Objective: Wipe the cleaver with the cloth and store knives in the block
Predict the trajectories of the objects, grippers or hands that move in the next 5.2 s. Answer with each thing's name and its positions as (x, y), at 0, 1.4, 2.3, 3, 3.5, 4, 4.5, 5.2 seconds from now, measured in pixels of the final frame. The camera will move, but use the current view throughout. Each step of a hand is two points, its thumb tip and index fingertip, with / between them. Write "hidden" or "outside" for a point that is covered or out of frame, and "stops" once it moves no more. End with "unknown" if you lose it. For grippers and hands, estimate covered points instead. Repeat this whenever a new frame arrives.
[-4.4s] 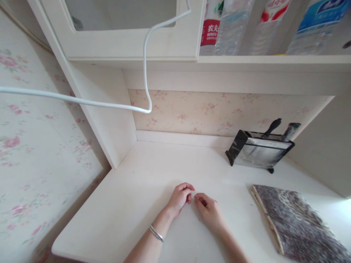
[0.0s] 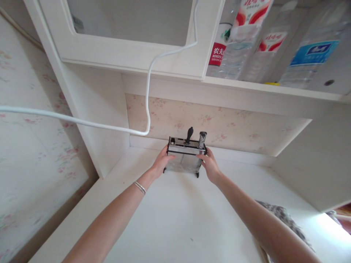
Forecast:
black-handled honing steel: (189, 136) (191, 119) (159, 157) (116, 226) (116, 226) (117, 224) (111, 218) (107, 219)
right hand: (198, 155)/(201, 148) (198, 208)/(194, 206) (199, 211)/(194, 208) (194, 210)/(191, 207) (194, 211)/(191, 207) (194, 211)/(191, 205) (194, 210)/(191, 204) (192, 203)/(190, 198)

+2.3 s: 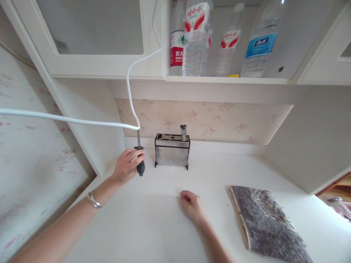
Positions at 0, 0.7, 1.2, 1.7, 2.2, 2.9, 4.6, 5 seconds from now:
black-handled honing steel: (139, 149) (107, 211) (108, 212) (109, 211) (105, 207) stops
steel cleaver: (184, 134) (184, 134) (184, 134) (184, 134) (184, 134) (184, 134) hidden (117, 179)
left hand: (141, 160)/(147, 158) (100, 228)/(111, 224) (97, 230)/(109, 224) (97, 225)/(109, 222) (89, 221)/(104, 217) (90, 218)/(99, 217) (82, 214)/(89, 214) (82, 215)/(88, 215)
right hand: (183, 197)/(179, 196) (180, 197)/(178, 196) (179, 198)/(178, 196) (180, 198)/(178, 194) (180, 197)/(178, 193) (178, 191)/(177, 187) unknown

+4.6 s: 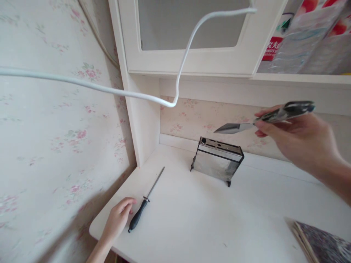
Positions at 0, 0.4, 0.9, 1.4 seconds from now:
steel cleaver: hidden (183, 181) (165, 192) (165, 189)

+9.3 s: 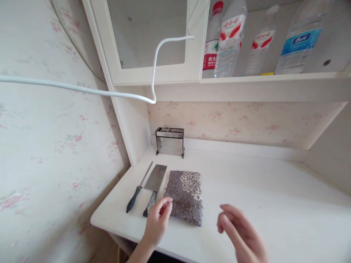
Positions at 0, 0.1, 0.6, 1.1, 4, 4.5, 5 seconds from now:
black and silver knife block: (170, 142) (170, 142) (170, 142) (170, 142) (208, 144) stops
left hand: (170, 205)/(172, 202) (178, 206)/(179, 206) (184, 208)/(185, 216) (185, 209)/(186, 217) (199, 137)/(200, 132) (188, 147)/(189, 141) (156, 194)/(153, 194)
right hand: (225, 221)/(220, 211) (215, 211)/(212, 207) (206, 211)/(204, 212) (207, 214)/(204, 215) (221, 136)/(221, 133) (224, 154)/(224, 152) (190, 189)/(190, 194)

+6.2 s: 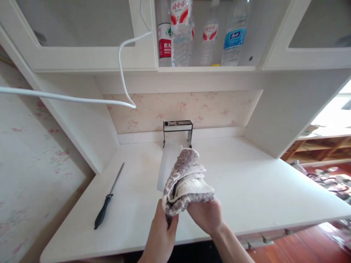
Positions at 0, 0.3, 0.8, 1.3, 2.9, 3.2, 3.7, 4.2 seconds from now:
steel cleaver: (166, 172) (179, 175) (176, 194) (170, 189) (180, 160) (184, 160) (177, 182) (176, 164)
gray-brown patterned cloth: (185, 184) (192, 189) (193, 181) (211, 156) hidden (189, 176) (201, 154) (191, 177)
left hand: (176, 210)/(175, 199) (179, 216)/(180, 204) (174, 222)/(178, 207) (158, 223)/(161, 209) (176, 192)/(179, 199) (176, 191)/(178, 202) (160, 195)/(160, 207) (171, 192)/(170, 186)
right hand: (197, 194)/(188, 188) (186, 194)/(183, 185) (186, 181)/(187, 176) (204, 157)/(205, 152) unknown

